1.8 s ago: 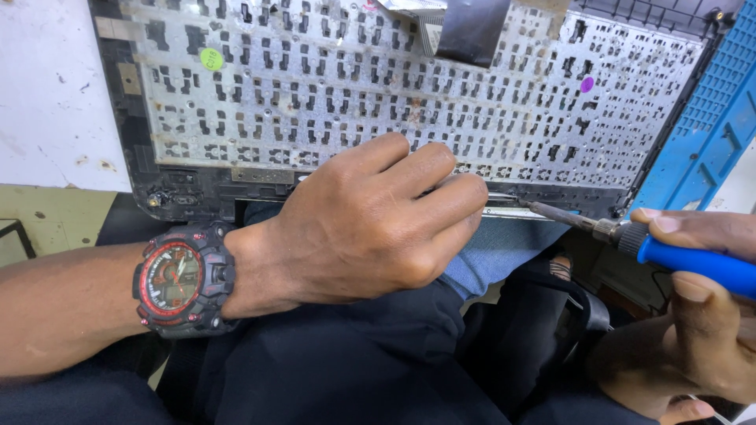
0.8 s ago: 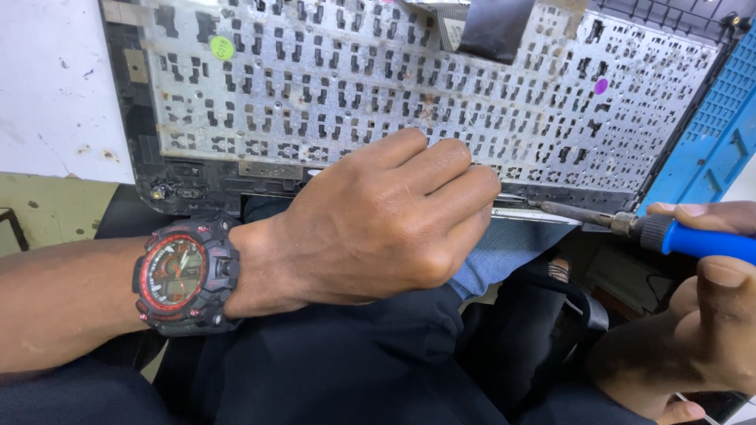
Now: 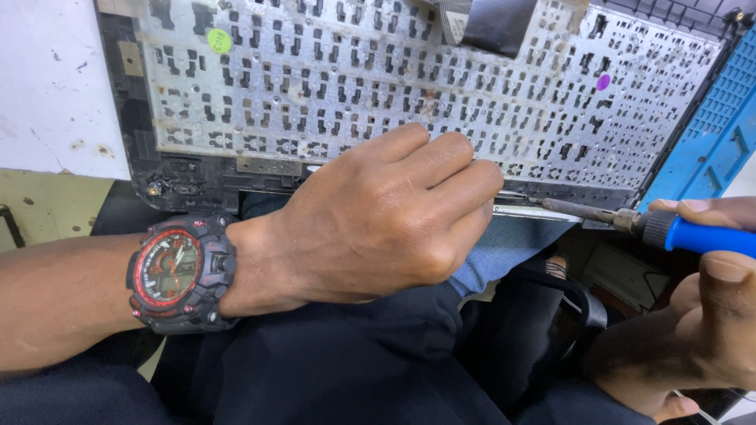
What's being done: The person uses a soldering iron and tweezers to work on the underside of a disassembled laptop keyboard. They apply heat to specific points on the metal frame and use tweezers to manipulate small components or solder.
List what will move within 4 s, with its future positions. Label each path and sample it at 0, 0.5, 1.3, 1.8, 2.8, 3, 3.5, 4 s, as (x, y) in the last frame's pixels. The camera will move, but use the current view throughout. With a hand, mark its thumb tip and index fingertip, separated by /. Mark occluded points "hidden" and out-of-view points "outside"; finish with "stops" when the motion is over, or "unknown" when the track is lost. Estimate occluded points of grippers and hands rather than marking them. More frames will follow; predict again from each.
metal tweezers: (504, 195) (437, 190) (439, 192) (491, 208) (504, 317) (521, 299) (529, 292) (534, 266)
left hand: (463, 168)/(423, 229) (493, 185)/(527, 183) (495, 181)/(560, 164) (487, 185)/(566, 174) (469, 288)/(519, 273) (474, 269)/(507, 274) (484, 280)/(503, 277) (524, 279)/(514, 240)
right hand: (741, 241)/(693, 230) (731, 240)/(688, 223) (711, 246)/(689, 210) (714, 244)/(691, 214) (715, 233)/(696, 216) stops

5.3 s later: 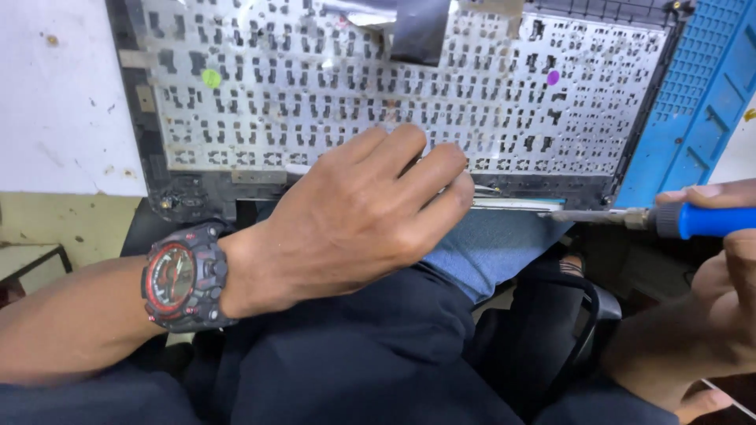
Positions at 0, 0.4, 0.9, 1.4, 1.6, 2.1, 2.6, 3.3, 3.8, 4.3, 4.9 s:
blue and black soldering iron: (715, 221) (694, 220) (675, 224) (653, 218) (694, 199) hidden hidden hidden hidden hidden hidden
metal tweezers: (477, 191) (417, 183) (428, 187) (473, 182) (482, 191) hidden hidden hidden hidden hidden (479, 187)
left hand: (432, 164)/(441, 184) (478, 169)/(460, 181) (481, 172)/(459, 186) (463, 170)/(469, 165) (473, 188)/(474, 181) (440, 191)/(441, 198) (437, 178)/(440, 188) (446, 171)/(433, 191) (450, 180)/(469, 164) (425, 195)/(435, 190) (446, 185)/(465, 176)
right hand: (749, 210)/(696, 238) (716, 217)/(673, 212) (687, 226)/(649, 198) (628, 227)/(703, 168) (679, 196)/(754, 149) unknown

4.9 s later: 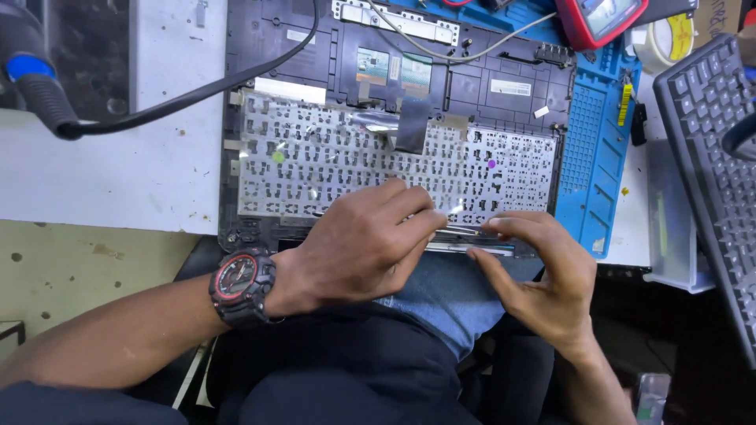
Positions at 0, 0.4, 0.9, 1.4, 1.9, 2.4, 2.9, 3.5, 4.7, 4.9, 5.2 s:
blue and black soldering iron: (18, 41) (18, 41) (18, 41) (18, 41) (18, 41) (18, 41) (159, 10) (659, 225) (592, 224) (591, 229) (590, 236)
metal tweezers: (446, 229) (442, 229) (437, 227) (435, 226) (429, 228) hidden hidden (437, 233) stops
left hand: (424, 229)/(436, 222) (428, 229)/(437, 220) (424, 226)/(430, 221) (422, 226)/(428, 219) (415, 228)/(422, 225) (413, 233)/(439, 217) (418, 235)/(416, 237) (408, 236)/(413, 235) (423, 224)/(423, 224) (425, 226)/(425, 225) (427, 229)/(428, 223)
right hand: (469, 249)/(494, 227) (463, 237)/(483, 232) (469, 226)/(473, 228) (489, 225)/(501, 219) (532, 401)/(502, 356) (164, 180)/(160, 111) (214, 91)/outside (679, 237)/(656, 225) (572, 236)/(573, 218) (575, 236)/(571, 221) (570, 236)/(570, 224)

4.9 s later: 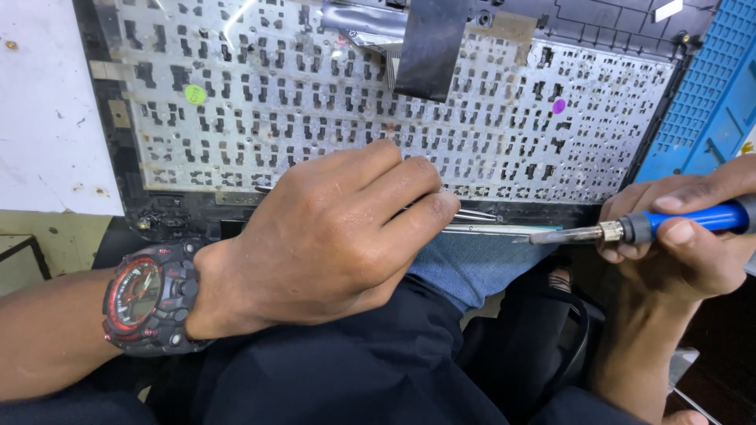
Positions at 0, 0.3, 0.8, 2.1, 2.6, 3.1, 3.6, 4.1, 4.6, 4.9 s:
blue and black soldering iron: (699, 220) (689, 223) (687, 223) (631, 237) (629, 239) (626, 238) (626, 241) stops
left hand: (439, 208)/(440, 204) (442, 213)/(446, 200) (437, 201)/(435, 198) (435, 221)/(449, 195) stops
right hand: (668, 224)/(671, 205) (654, 219)/(660, 202) (663, 222)/(625, 233) (638, 239)/(618, 236) (638, 245)/(623, 226) (640, 248)/(625, 229) (639, 251)/(628, 229) (629, 248)/(605, 252) (630, 251)/(613, 238) (630, 253)/(618, 231)

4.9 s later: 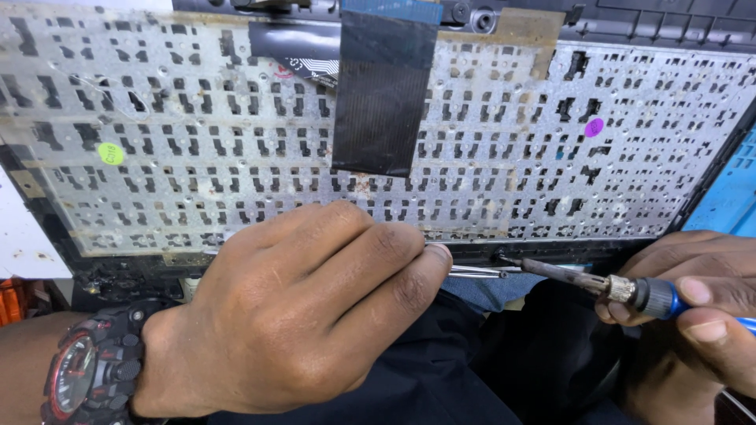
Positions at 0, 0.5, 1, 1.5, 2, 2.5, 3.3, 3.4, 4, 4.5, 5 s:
blue and black soldering iron: (683, 302) (683, 304) (682, 304) (681, 302) (681, 302) (683, 304) (704, 298) (718, 309) (689, 299) stops
right hand: (693, 312)/(679, 287) (693, 312)/(672, 288) (691, 315)/(672, 292) (688, 315)/(675, 287) (692, 313)/(678, 295) (691, 314)/(679, 295) (705, 315)/(678, 296) (696, 325)/(672, 302) (676, 330)/(695, 305) stops

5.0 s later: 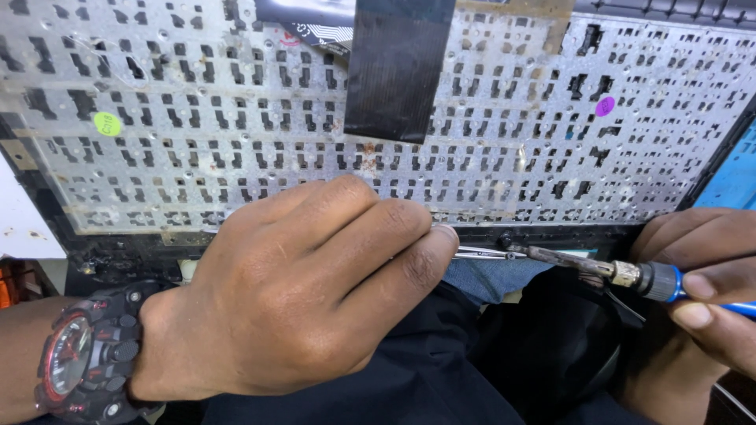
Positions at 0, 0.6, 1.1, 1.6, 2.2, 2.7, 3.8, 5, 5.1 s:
blue and black soldering iron: (691, 289) (693, 286) (691, 287) (705, 285) (708, 283) (699, 283) stops
right hand: (683, 317)/(699, 295) (687, 310)/(700, 288) (688, 312)/(700, 287) (706, 303)/(699, 286) (718, 282)/(664, 312) (717, 282)/(659, 306) (722, 284)/(673, 302) (725, 284)/(681, 290) (722, 283)/(674, 295)

